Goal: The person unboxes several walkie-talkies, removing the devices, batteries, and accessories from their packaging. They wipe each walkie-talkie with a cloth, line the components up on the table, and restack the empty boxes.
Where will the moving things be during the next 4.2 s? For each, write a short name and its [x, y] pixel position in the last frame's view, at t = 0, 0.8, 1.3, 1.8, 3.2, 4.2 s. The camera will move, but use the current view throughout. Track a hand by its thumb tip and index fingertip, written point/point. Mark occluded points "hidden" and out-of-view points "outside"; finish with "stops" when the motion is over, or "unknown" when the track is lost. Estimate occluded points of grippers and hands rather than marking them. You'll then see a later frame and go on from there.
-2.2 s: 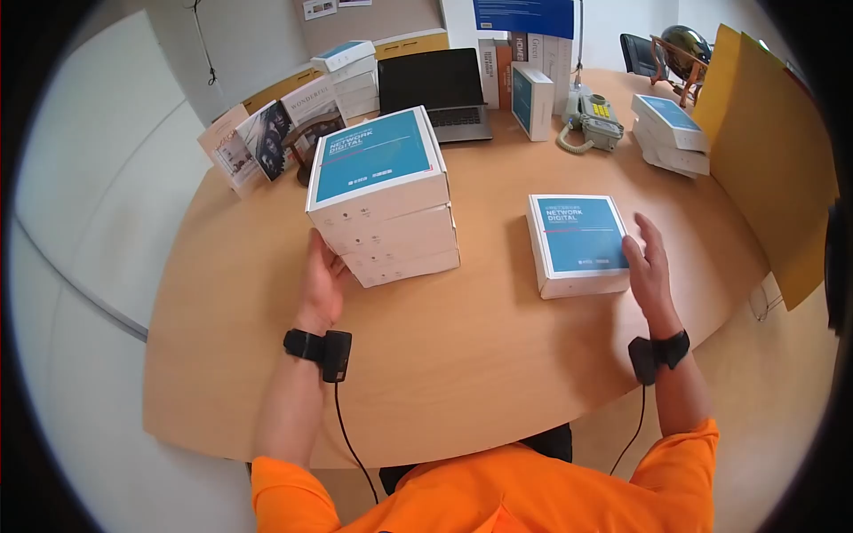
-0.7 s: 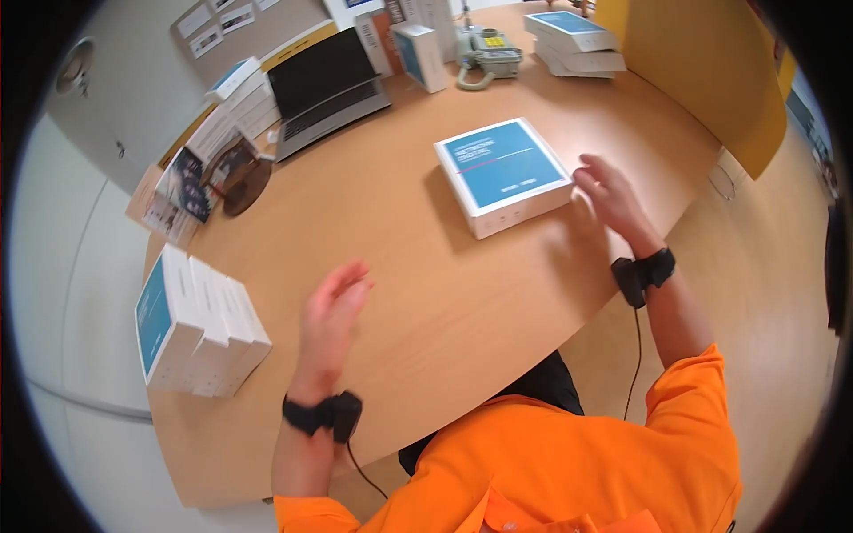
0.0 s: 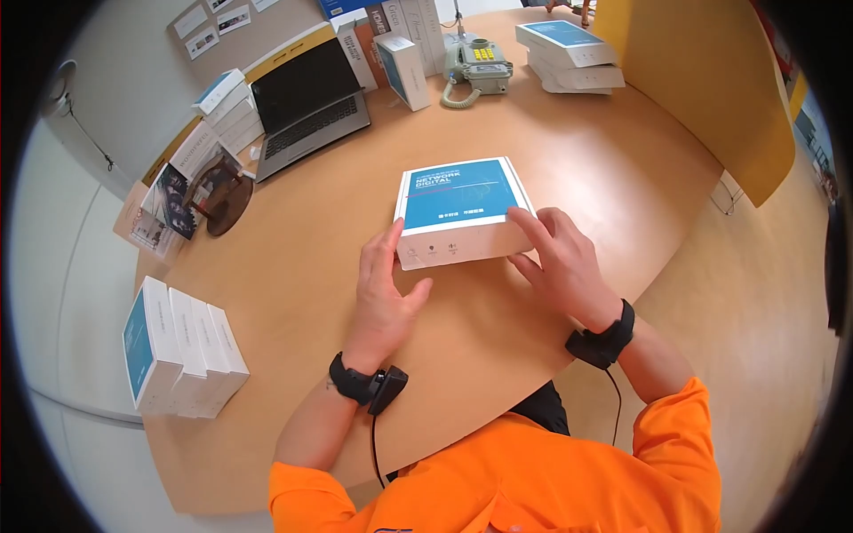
white and blue walkie-talkie box: [462, 211] [456, 239] [461, 230] [470, 244] [503, 225] [501, 225]
black wrist strap: hidden [456, 194] [456, 194] [456, 194] [471, 152] [419, 194]
coiled black cable: hidden [447, 216] [447, 216] [447, 216] [447, 216] [511, 188]
left hand: [421, 280]/[400, 219] [398, 280]/[377, 242] [406, 279]/[395, 245] [434, 224]/[432, 215] [490, 187]/[496, 182] [492, 189]/[487, 184]
right hand: [526, 257]/[517, 211] [513, 176]/[521, 166] [497, 168]/[496, 165] [502, 159]/[496, 162] [546, 147]/[538, 151] [545, 148]/[539, 155]

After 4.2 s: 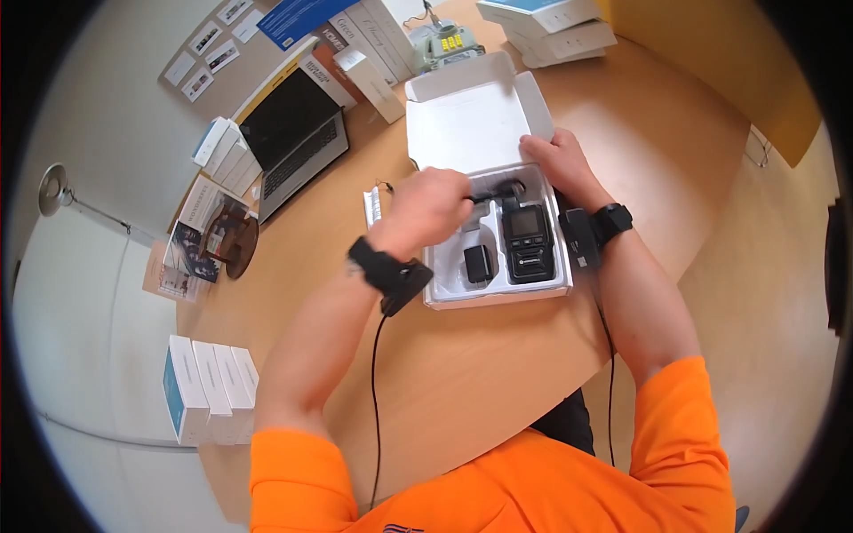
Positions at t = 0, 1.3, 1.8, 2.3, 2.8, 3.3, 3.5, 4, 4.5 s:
white and blue walkie-talkie box: [497, 233] [494, 232] [495, 229] [492, 228] [504, 218] [502, 215] [503, 215] [493, 229] [491, 224]
black walkie-talkie: [528, 241] [528, 241] [528, 241] [525, 234] [358, 258] [331, 334] [325, 328] [297, 342] [297, 342]
coiled black cable: [496, 193] [411, 194] stops
black power adapter: [477, 264] [345, 232] [367, 227] stops
left hand: [464, 205]/[459, 200] [347, 244]/[339, 222] [508, 235]/[492, 196] [517, 239]/[501, 197] [331, 234]/[354, 218] [353, 314]/[333, 289] [347, 307]/[331, 286] [391, 238]/[365, 198] [421, 175]/[410, 156]
right hand: [523, 140]/[520, 149] [523, 138]/[520, 146] [523, 137]/[520, 142] [524, 134]/[523, 140] [530, 124]/[527, 132] [539, 95]/[528, 92] [542, 107]/[533, 98] [549, 155]/[547, 126] [546, 175]/[549, 135]

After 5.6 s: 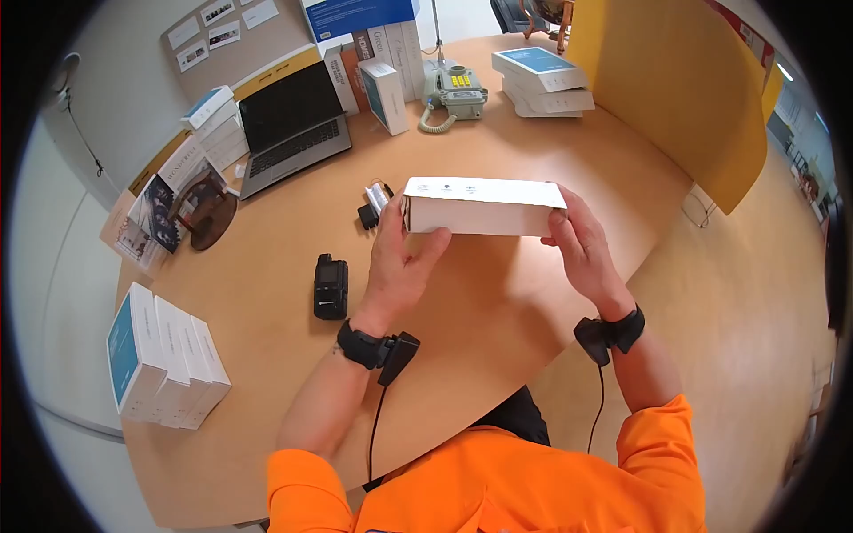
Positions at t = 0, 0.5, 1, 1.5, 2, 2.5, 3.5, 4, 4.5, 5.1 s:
white and blue walkie-talkie box: [482, 208] [475, 200] [472, 204] [472, 207] [478, 219] [523, 170] [525, 172] [521, 169] stops
black walkie-talkie: [331, 288] [331, 288] [331, 288] [331, 288] [331, 288] [331, 288] [331, 288] [331, 288] [316, 294] [274, 298]
left hand: [446, 231]/[422, 189] [438, 219]/[402, 168] [433, 210]/[394, 163] [427, 208]/[406, 172] [441, 227]/[435, 197] [328, 270]/[306, 249] [511, 222]/[494, 177] [490, 227]/[480, 185] [328, 277]/[317, 265] [253, 282]/[296, 276]
right hand: [554, 213]/[546, 187] [554, 171]/[539, 173] [542, 176]/[535, 169] [549, 185]/[530, 166] [516, 223]/[498, 171] [551, 193]/[539, 167] [566, 212]/[571, 168] [570, 195]/[568, 154] [377, 265]/[378, 253] [306, 317]/[309, 320]

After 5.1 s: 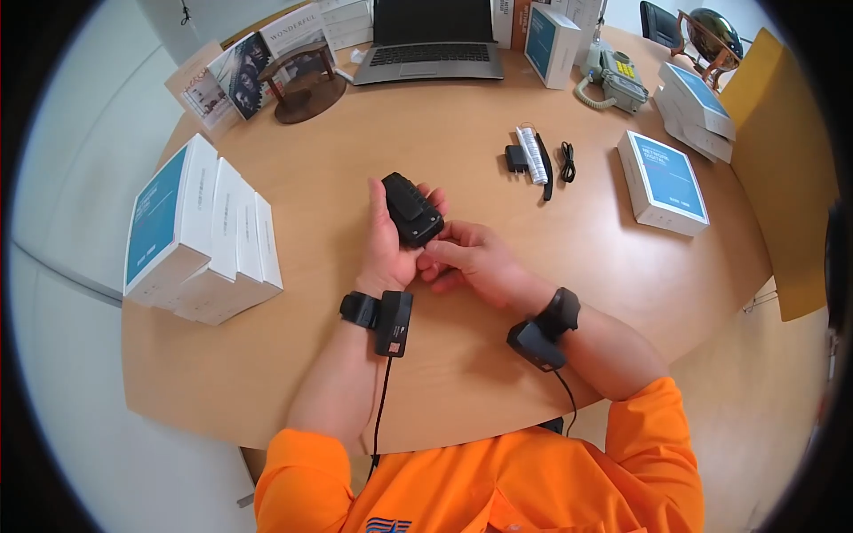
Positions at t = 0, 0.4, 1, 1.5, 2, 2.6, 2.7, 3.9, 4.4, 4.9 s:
white and blue walkie-talkie box: [167, 221] [167, 221] [167, 221] [167, 221] [167, 221] [167, 221] [167, 221] [167, 221] [170, 215] [148, 223]
black walkie-talkie: [412, 211] [408, 215] [408, 223] [393, 212] [441, 190] [456, 171] [461, 168] [525, 156] stops
black battery pack with clip: hidden hidden hidden [441, 190] [533, 151] [492, 156] [548, 147] stops
slim white antenna packet: [530, 155] [530, 155] [530, 155] [530, 155] [530, 155] [530, 155] [530, 155] [579, 137] [583, 150] [583, 150]
left hand: [368, 179]/[422, 190] [367, 179]/[418, 191] [372, 183]/[414, 197] [370, 188]/[390, 184] [444, 167]/[429, 160] [471, 169]/[444, 142] [477, 186]/[458, 142] [448, 213]/[433, 152] [132, 278]/[143, 274] [119, 306]/[125, 281]
right hand: [430, 244]/[425, 247] [431, 250]/[425, 248] [437, 255]/[427, 222] [467, 210]/[466, 198] [569, 165]/[569, 153] [512, 185]/[511, 174] [529, 171]/[529, 158] [584, 141]/[593, 121] [308, 211]/[299, 188] [198, 235]/[210, 211]

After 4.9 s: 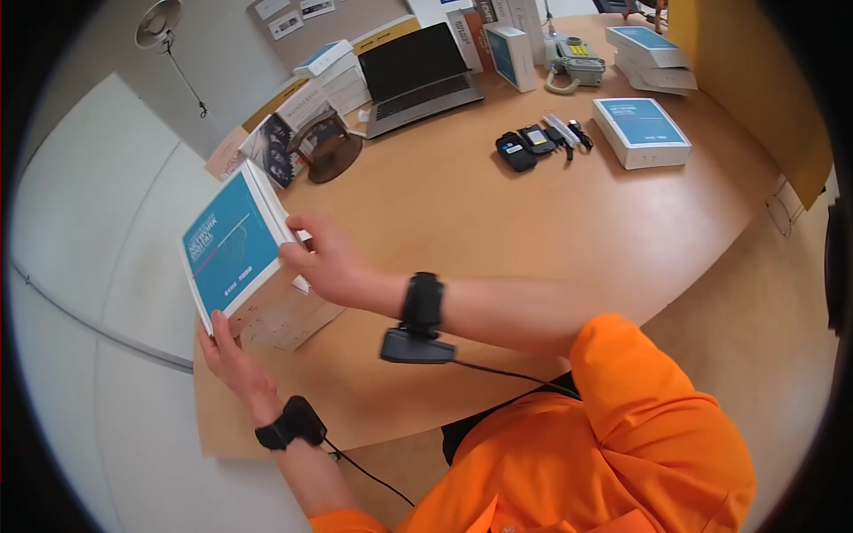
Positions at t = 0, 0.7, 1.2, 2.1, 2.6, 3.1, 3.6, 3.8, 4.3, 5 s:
white and blue walkie-talkie box: [237, 248] [498, 244] [520, 243] [512, 247] [597, 235] stops
coiled black cable: hidden hidden hidden [479, 223] [479, 223] [599, 173] [491, 156] stops
antenna packet with black strap: hidden hidden hidden [588, 199] [588, 199] [588, 199] [588, 199] [588, 199] [595, 147] [481, 159]
left hand: [213, 314]/[214, 301] [441, 275]/[439, 267] [434, 306]/[441, 299] [471, 285]/[446, 250] [563, 198]/[562, 186] [582, 181]/[571, 178] [484, 161]/[485, 167] [561, 164]/[557, 161] [579, 172]/[572, 174] [557, 190]/[556, 178]
right hand: [286, 242]/[290, 230] [562, 283]/[556, 229] [605, 238]/[604, 231] [513, 182]/[506, 179] [642, 165]/[635, 172] stops

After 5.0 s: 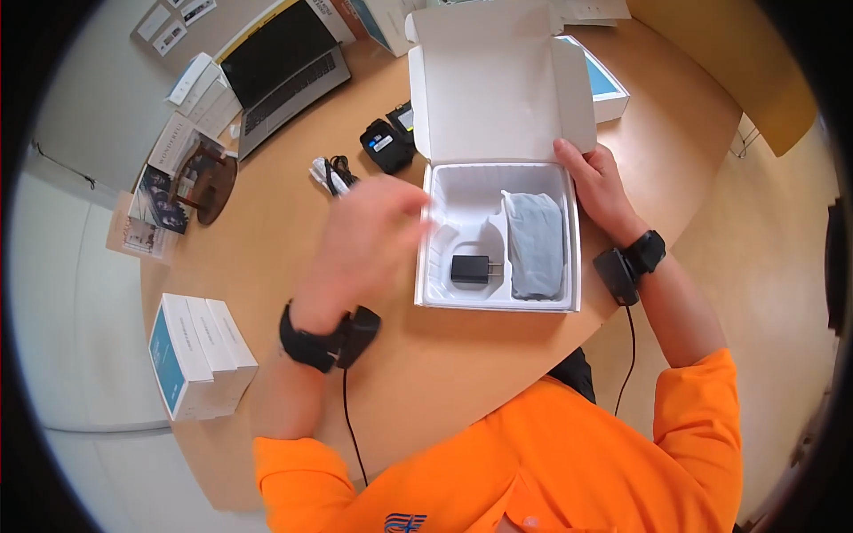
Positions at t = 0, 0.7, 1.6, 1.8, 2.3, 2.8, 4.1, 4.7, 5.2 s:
black power adapter: [471, 269] [310, 207] [324, 192] stops
black walkie-talkie: [534, 247] [534, 247] [544, 252] [540, 254] [328, 243] [323, 283] [320, 283] [347, 349] [576, 231]
thin white protective sleeve: [534, 245] [534, 245] [544, 249] [540, 251] [331, 246] [323, 283] [322, 284] [231, 363] [277, 321]
left hand: [419, 220]/[415, 202] [313, 199]/[299, 202] [541, 258]/[520, 211] [542, 273]/[524, 223] [304, 217]/[312, 187] [336, 261]/[302, 237] [263, 234]/[288, 216] [136, 311]/[168, 302] [205, 244]/[216, 232]
right hand: [558, 142]/[547, 158] [557, 145]/[545, 159] [560, 141]/[543, 154] [559, 141]/[542, 155] [559, 143]/[545, 156] [559, 144]/[546, 158] [379, 323]/[365, 265] [344, 409]/[328, 326] [627, 234]/[553, 216]

